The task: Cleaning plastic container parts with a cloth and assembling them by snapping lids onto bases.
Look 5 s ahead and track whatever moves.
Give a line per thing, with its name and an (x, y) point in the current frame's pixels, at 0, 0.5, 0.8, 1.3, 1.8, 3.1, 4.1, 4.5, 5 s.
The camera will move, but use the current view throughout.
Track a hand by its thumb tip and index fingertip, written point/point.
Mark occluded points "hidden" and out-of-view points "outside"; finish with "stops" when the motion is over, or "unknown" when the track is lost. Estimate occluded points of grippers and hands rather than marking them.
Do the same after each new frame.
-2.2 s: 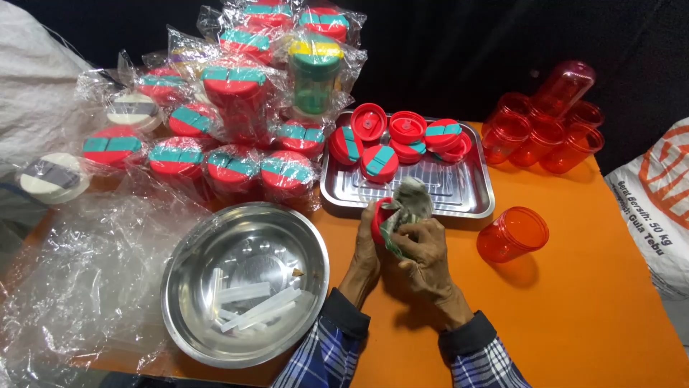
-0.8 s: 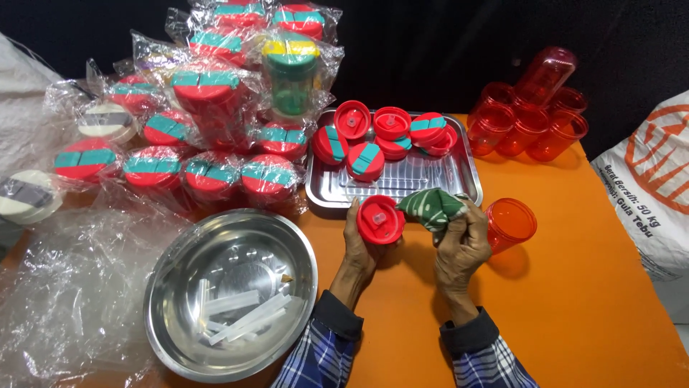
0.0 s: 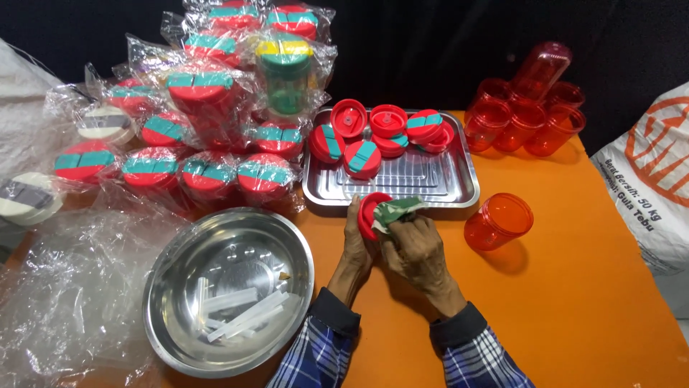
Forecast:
red lid with teal flaps: (372, 217) (376, 221) (379, 226) (380, 212) (371, 215) (378, 217) (361, 209) (372, 215) (381, 232)
green and white cloth: (396, 212) (398, 221) (398, 215) (380, 227) (376, 221) (395, 223) (389, 227) (386, 211) (406, 219)
left hand: (354, 197)/(382, 203) (354, 200)/(383, 203) (360, 203)/(386, 204) (362, 200)/(381, 202) (354, 199)/(376, 204) (373, 218)/(380, 199) (331, 196)/(360, 188) (350, 198)/(372, 193) (359, 207)/(390, 203)
right hand: (391, 234)/(390, 229) (394, 220)/(408, 225) (398, 219)/(397, 210) (375, 241)/(380, 229) (384, 228)/(377, 222) (393, 227)/(393, 212) (391, 227)/(388, 219) (390, 223)/(387, 209) (407, 205)/(393, 203)

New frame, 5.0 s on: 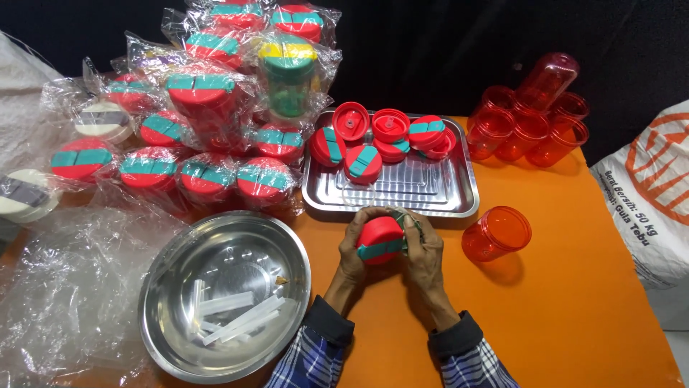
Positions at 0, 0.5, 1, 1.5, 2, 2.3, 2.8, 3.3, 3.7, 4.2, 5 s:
red lid with teal flaps: (380, 240) (374, 239) (367, 222) (379, 220) (374, 224) (363, 212) (384, 216) (375, 244) (381, 240) (366, 216) (380, 230)
green and white cloth: (406, 228) (387, 224) (388, 234) (381, 243) (399, 221) (369, 241) (376, 243) (378, 238) (405, 222) (358, 248) (404, 218)
left hand: (359, 215)/(390, 211) (363, 211)/(392, 212) (345, 204)/(369, 207) (376, 214)/(389, 202) (349, 207)/(379, 204) (348, 202)/(368, 210) (378, 217)/(392, 208) (378, 218)/(396, 217) (356, 215)/(389, 209) (336, 204)/(370, 213) (355, 210)/(381, 208)
right hand: (408, 215)/(393, 212) (388, 233)/(383, 213) (393, 242)/(391, 220) (388, 242)/(380, 226) (402, 221)/(400, 206) (372, 257)/(367, 230) (381, 242)/(376, 226) (381, 243)/(375, 226) (406, 215)/(393, 207) (361, 259)/(354, 239) (412, 221)/(405, 210)

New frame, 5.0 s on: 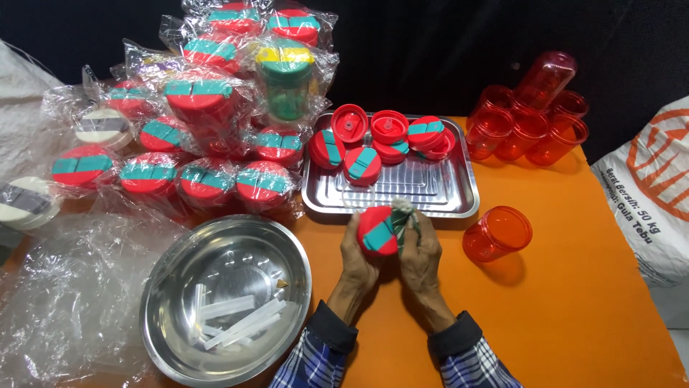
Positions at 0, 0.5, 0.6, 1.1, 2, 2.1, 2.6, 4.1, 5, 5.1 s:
red lid with teal flaps: (379, 231) (382, 245) (381, 237) (373, 217) (377, 238) (376, 238) (380, 242) (371, 255) stops
green and white cloth: (403, 219) (403, 219) (409, 213) (360, 247) (394, 228) (395, 234) (454, 296) (467, 307) stops
translucent plastic straw: (226, 307) (226, 307) (226, 307) (226, 307) (226, 307) (226, 307) (226, 307) (226, 307) (239, 294) (237, 288)
left hand: (353, 211)/(380, 209) (371, 224)/(392, 227) (358, 214)/(385, 212) (363, 207)/(389, 216) (366, 219)/(385, 219) (363, 219)/(381, 215) (403, 245)/(378, 220) (284, 325)/(301, 302) (238, 304)/(237, 294) (238, 301)/(236, 281)
right hand: (411, 221)/(404, 211) (406, 223)/(402, 201) (415, 216)/(403, 208) (363, 259)/(357, 239) (405, 233)/(396, 221) (404, 242)/(395, 227) (464, 307)/(463, 286) (359, 331)/(356, 319) (258, 293)/(248, 288) (252, 289)/(246, 284)

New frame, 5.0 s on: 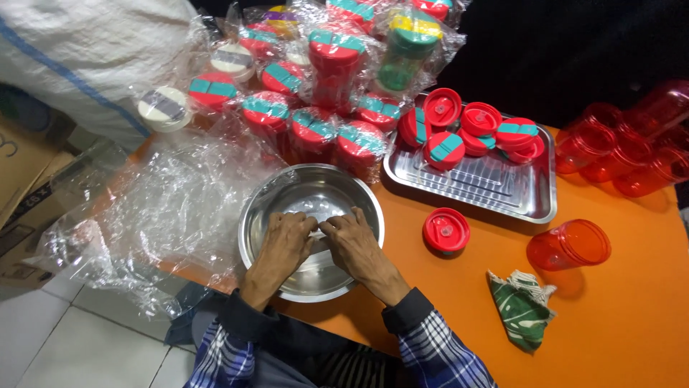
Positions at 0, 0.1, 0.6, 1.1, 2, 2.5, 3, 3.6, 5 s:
translucent plastic straw: (318, 233) (320, 226) (421, 202) (484, 218) (486, 220) (469, 220) (463, 220) (464, 221) (457, 218)
left hand: (314, 241)/(315, 232) (318, 238)/(321, 220) (411, 234)/(414, 192) (446, 261)/(436, 218) (459, 249)/(441, 205) (449, 231)/(448, 221) (443, 232)/(445, 222) stops
right hand: (329, 238)/(322, 231) (328, 232)/(324, 227) (430, 217)/(425, 208) (472, 223)/(471, 220) (467, 222)/(469, 215) (450, 225)/(452, 216) stops

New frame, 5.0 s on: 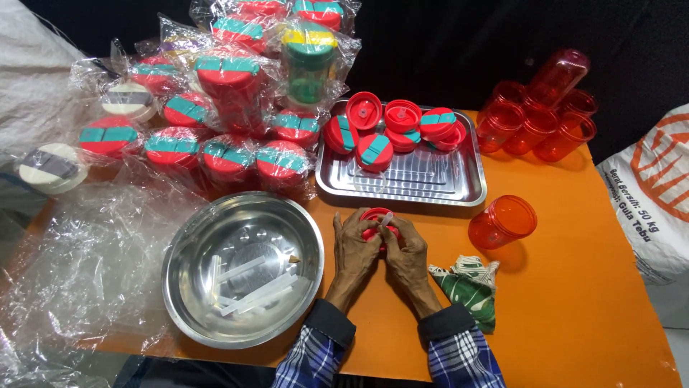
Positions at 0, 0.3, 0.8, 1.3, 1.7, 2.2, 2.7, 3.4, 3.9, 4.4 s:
green and white cloth: (468, 289) (468, 289) (468, 289) (468, 289) (468, 289) (468, 289) (457, 285) (413, 249) (387, 205) (396, 207)
translucent plastic straw: (386, 220) (387, 221) (387, 221) (387, 221) (387, 221) (388, 217) (384, 223) (362, 206) (385, 204) (383, 217)
left hand: (382, 233)/(382, 227) (381, 234)/(381, 228) (382, 232)/(382, 228) (378, 234)/(381, 230) (377, 234)/(381, 229) (383, 235)/(381, 226) (403, 246)/(368, 209) (385, 231)/(363, 205) (381, 225)/(363, 206) (371, 212)/(373, 209)
right hand: (382, 226)/(380, 217) (383, 226)/(382, 221) (380, 226)/(384, 226) (379, 226)/(385, 227) (379, 226)/(385, 227) (378, 227)/(401, 209) (427, 282)/(452, 265) (420, 262)/(422, 250) (394, 213)/(384, 202) (393, 224)/(387, 207)

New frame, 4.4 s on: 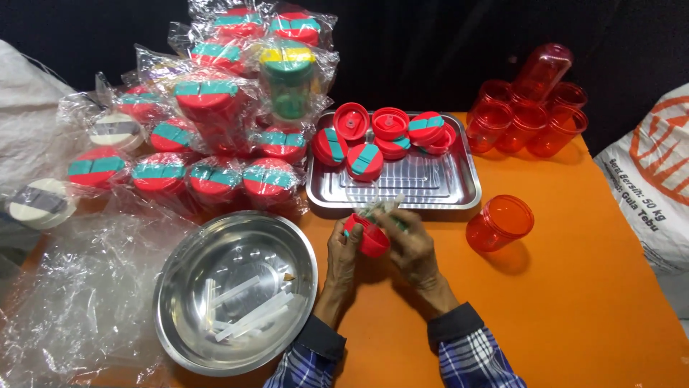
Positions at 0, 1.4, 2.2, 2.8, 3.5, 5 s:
green and white cloth: (388, 214) (391, 211) (434, 198) (392, 225) (394, 219) (404, 204)
translucent plastic straw: (374, 226) (370, 226) (379, 211) (386, 225) (391, 214) (375, 215)
left hand: (360, 222)/(363, 219) (339, 216)/(364, 214) (358, 225)/(349, 208) (343, 217)/(369, 216) (373, 233)/(358, 208) (350, 220)/(359, 212)
right hand: (385, 233)/(376, 216) (392, 225)/(378, 209) (433, 206)/(435, 182) (400, 217)/(384, 207) (395, 217)/(393, 204) (401, 220)/(393, 211)

